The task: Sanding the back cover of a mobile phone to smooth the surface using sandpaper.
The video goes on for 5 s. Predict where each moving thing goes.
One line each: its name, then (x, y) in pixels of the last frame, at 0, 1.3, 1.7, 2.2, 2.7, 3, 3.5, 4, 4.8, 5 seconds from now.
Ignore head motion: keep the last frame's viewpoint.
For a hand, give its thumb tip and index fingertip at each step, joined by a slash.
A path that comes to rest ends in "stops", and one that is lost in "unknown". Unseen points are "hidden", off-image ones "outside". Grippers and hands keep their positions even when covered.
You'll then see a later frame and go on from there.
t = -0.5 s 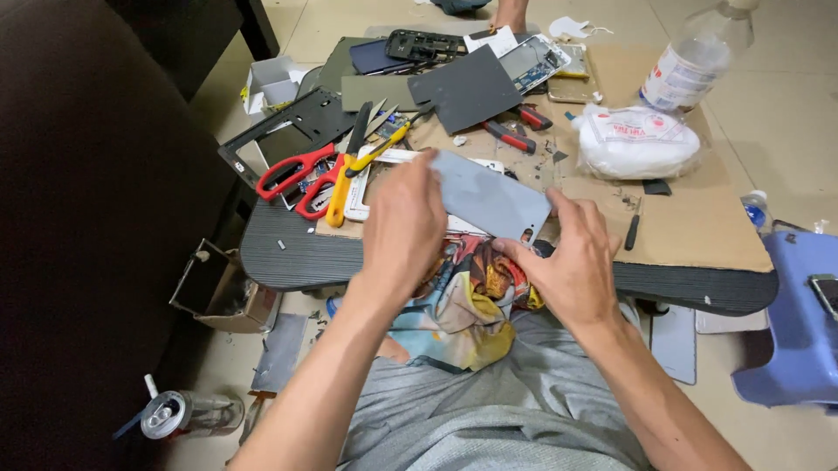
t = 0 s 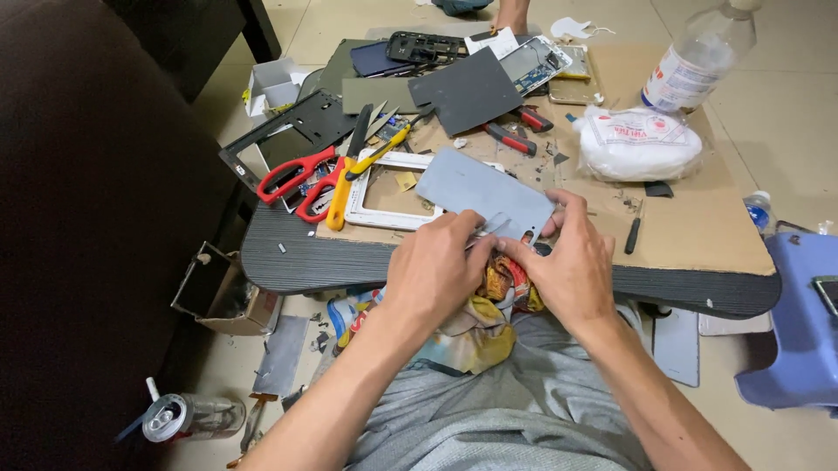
light blue phone back cover: (484, 195) (485, 194) (487, 202) (474, 201) (475, 197) (473, 196) (465, 184) (481, 200) (483, 168) (481, 193)
small yellow sandpaper piece: (406, 181) hidden hidden hidden (462, 180) (476, 185) (503, 193) (486, 188) (455, 150) (452, 166)
left hand: (487, 239)/(480, 223) (405, 188)/(406, 182) (424, 175)/(425, 174) (470, 199)/(486, 197) (455, 184)/(451, 177) (471, 192)/(475, 190) (489, 218)/(512, 208) (481, 194)/(485, 147) (450, 155)/(454, 152) (445, 170)/(452, 177)
right hand: (498, 241)/(554, 194) (528, 202)/(526, 198) (532, 203)/(518, 205) (512, 211)/(498, 220) (511, 219)/(502, 220) (508, 218)/(498, 225) (509, 220)/(492, 236) (504, 219)/(493, 229) (504, 156)/(492, 159) (500, 181)/(492, 188)

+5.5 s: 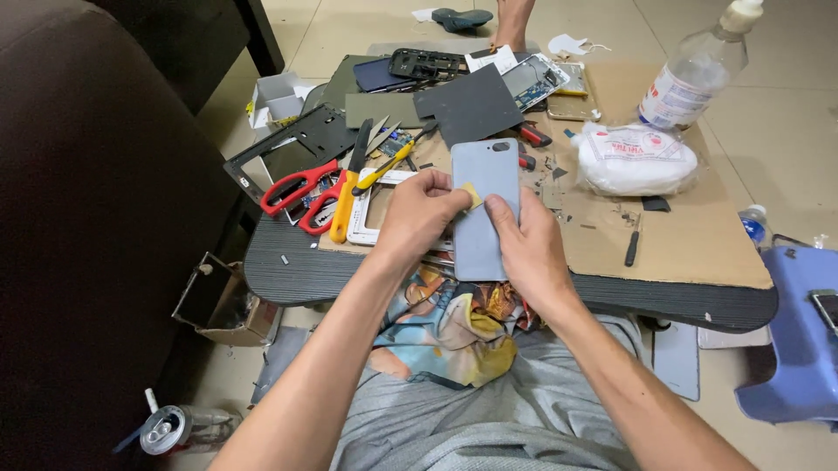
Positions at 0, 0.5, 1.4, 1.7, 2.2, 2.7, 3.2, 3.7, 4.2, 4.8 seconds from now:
light blue phone back cover: (486, 209) (484, 212) (479, 221) (476, 223) (477, 218) (474, 221) (471, 222) (473, 225) (477, 221) (479, 222)
small yellow sandpaper piece: (470, 195) (462, 189) (453, 177) (448, 174) (448, 182) (441, 182) (442, 174) (441, 167) (434, 178) hidden
left hand: (468, 199)/(462, 193) (458, 192)/(455, 176) (461, 180)/(454, 197) (459, 176)/(456, 191) (468, 180)/(464, 183) (460, 177)/(459, 174) (458, 174)/(452, 182) (447, 168)/(452, 180) (450, 176)/(451, 176) (447, 183)/(457, 196)
right hand: (497, 194)/(490, 207) (494, 196)/(487, 208) (495, 205)/(485, 215) (488, 210)/(485, 223) (481, 208)/(486, 225) (488, 210)/(491, 227) (482, 210)/(483, 228) (476, 213)/(484, 235) (484, 204)/(485, 226) (495, 202)/(487, 219)

